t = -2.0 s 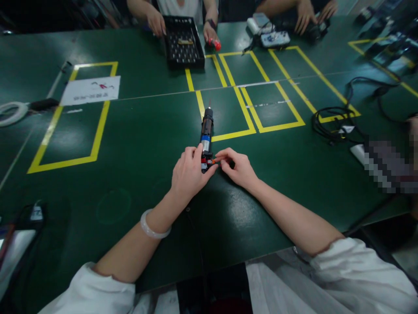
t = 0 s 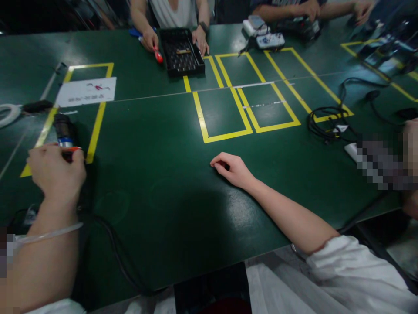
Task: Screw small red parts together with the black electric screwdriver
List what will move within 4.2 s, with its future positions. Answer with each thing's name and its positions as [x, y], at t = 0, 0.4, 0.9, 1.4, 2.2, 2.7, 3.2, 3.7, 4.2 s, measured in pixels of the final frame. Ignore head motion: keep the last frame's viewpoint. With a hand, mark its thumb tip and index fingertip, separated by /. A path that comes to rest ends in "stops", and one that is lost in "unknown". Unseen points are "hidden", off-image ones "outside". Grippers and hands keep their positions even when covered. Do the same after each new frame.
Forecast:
black electric screwdriver with blue label: [65, 140] [65, 140] [65, 140] [65, 140] [65, 140] [65, 140] [65, 140] [105, 139] [136, 138]
small red part with metal clip: hidden [198, 162] [208, 167] stops

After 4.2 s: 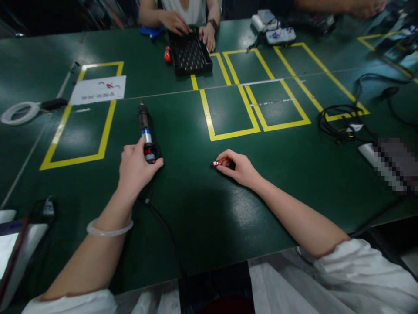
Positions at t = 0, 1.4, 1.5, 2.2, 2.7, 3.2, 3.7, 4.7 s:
black electric screwdriver with blue label: [146, 134] [216, 138] [216, 138] [173, 134] [80, 136] [74, 136] [80, 135] [80, 135]
small red part with metal clip: [217, 163] [218, 159] [218, 159] [170, 156] [89, 151] [88, 150] [138, 143] [218, 163]
left hand: [169, 160]/[155, 140] [218, 166]/[212, 143] [221, 165]/[212, 141] [176, 158]/[164, 138] [104, 150]/[80, 142] [100, 150]/[74, 140] [140, 140]/[137, 140] [214, 161]/[215, 166]
right hand: [218, 168]/[217, 164] [222, 161]/[217, 161] [225, 159]/[218, 159] [223, 163]/[218, 163] [222, 164]/[217, 166] [221, 165]/[217, 166] [221, 165]/[217, 167] [218, 168]/[217, 165]

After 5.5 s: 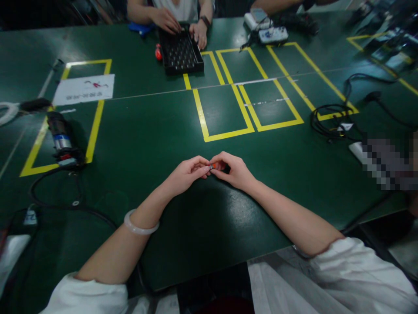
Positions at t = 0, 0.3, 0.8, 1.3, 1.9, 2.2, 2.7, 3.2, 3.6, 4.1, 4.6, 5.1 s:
black electric screwdriver with blue label: [62, 140] [62, 140] [62, 140] [62, 140] [62, 140] [62, 140] [56, 141] [68, 141] [151, 140] [207, 143] [206, 143] [203, 141]
small red part with metal clip: [213, 166] [211, 166] [211, 165] [210, 166] [212, 165] [213, 163] [212, 164] [212, 164] [213, 163] [216, 162] [214, 162] [203, 162]
left hand: [211, 168]/[211, 168] [211, 171]/[210, 167] [211, 170]/[209, 166] [211, 173]/[207, 162] [211, 172]/[209, 165] [194, 163]/[196, 159] [87, 157]/[59, 152] [101, 159]/[79, 156] [172, 165]/[153, 146] [212, 173]/[205, 149] [215, 170]/[204, 146] [206, 166]/[198, 142]
right hand: [212, 171]/[210, 166] [212, 168]/[212, 166] [213, 171]/[211, 164] [214, 171]/[212, 168] [215, 170]/[214, 166] [215, 168]/[215, 164] [215, 168]/[214, 165] [214, 168]/[214, 165] [216, 168]/[213, 162] [217, 165]/[216, 163] stops

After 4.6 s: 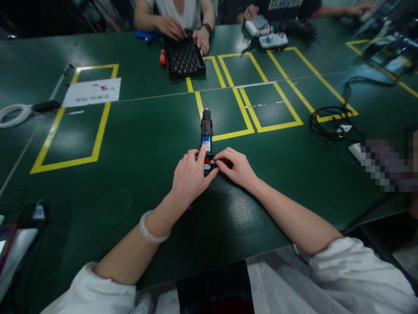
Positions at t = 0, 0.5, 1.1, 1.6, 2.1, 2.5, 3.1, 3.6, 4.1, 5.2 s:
black electric screwdriver with blue label: [206, 140] [203, 139] [122, 134] [93, 134] stops
small red part with metal clip: [214, 161] [204, 162] [126, 151] [101, 150] [97, 144] [206, 167] [213, 167] [210, 167] [208, 166] [212, 162]
left hand: [215, 169]/[205, 146] [207, 165]/[199, 142] [136, 150]/[118, 139] [114, 150]/[97, 146] [119, 143]/[113, 142] [208, 165]/[213, 157] [211, 168]/[211, 170] [211, 172]/[208, 167] [209, 171]/[207, 165] [192, 154]/[189, 148]
right hand: [218, 162]/[215, 163] [218, 163]/[214, 162] [217, 164]/[214, 166] [217, 165]/[213, 167] [216, 166]/[213, 167] [211, 174]/[208, 166] [210, 173]/[211, 169] [210, 169]/[212, 168] [210, 171]/[210, 165] [212, 168]/[213, 163]

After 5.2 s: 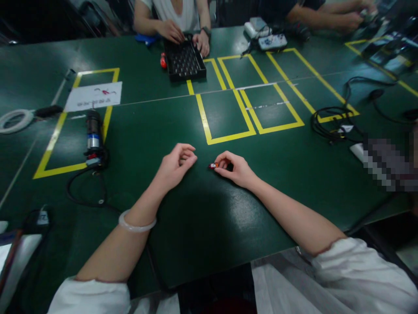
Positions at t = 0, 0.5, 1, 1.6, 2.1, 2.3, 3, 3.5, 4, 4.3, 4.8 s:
black electric screwdriver with blue label: [93, 138] [92, 138] [138, 140] [212, 143] [210, 143] [211, 142] [185, 142] [88, 145] [73, 144] stops
small red part with metal clip: [214, 165] [213, 166] [213, 165] [217, 162] [215, 163] [216, 163] [184, 163] [94, 161] [74, 157] [169, 147] [213, 170]
left hand: [195, 157]/[191, 151] [110, 159]/[95, 151] unknown
right hand: [215, 170]/[216, 165] [215, 171]/[215, 167] [215, 170]/[215, 165] [219, 167]/[218, 163] [219, 164]/[216, 166] [222, 161]/[218, 163] [220, 164]/[217, 165] [219, 165]/[216, 167] [218, 166]/[216, 168] [218, 168]/[216, 168] [213, 176]/[214, 170]

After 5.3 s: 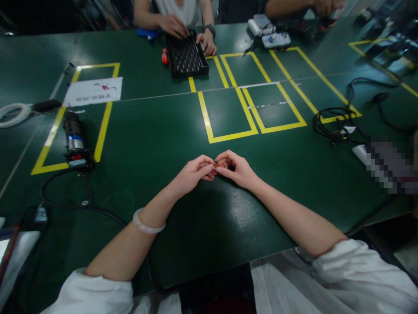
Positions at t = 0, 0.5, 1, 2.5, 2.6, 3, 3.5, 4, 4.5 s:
black electric screwdriver with blue label: [75, 140] [75, 140] [75, 140] [81, 141] [94, 140] [173, 137] [216, 143] [216, 142] [208, 142]
small red part with metal clip: [216, 166] [215, 166] [215, 166] [215, 164] [215, 165] [218, 161] [219, 162] [218, 162] [206, 162]
left hand: [216, 167]/[215, 167] [217, 170]/[214, 164] [217, 172]/[212, 163] [112, 158]/[92, 153] [121, 159]/[101, 152] [184, 163]/[171, 144] [215, 170]/[209, 146] [221, 167]/[209, 145] [208, 164]/[202, 142]
right hand: [215, 170]/[216, 164] [216, 171]/[216, 163] [219, 170]/[217, 166] [218, 169]/[217, 164] [218, 169]/[216, 164] [219, 166]/[218, 159] [219, 166]/[218, 165] [223, 160]/[220, 164] [223, 161]/[219, 162]

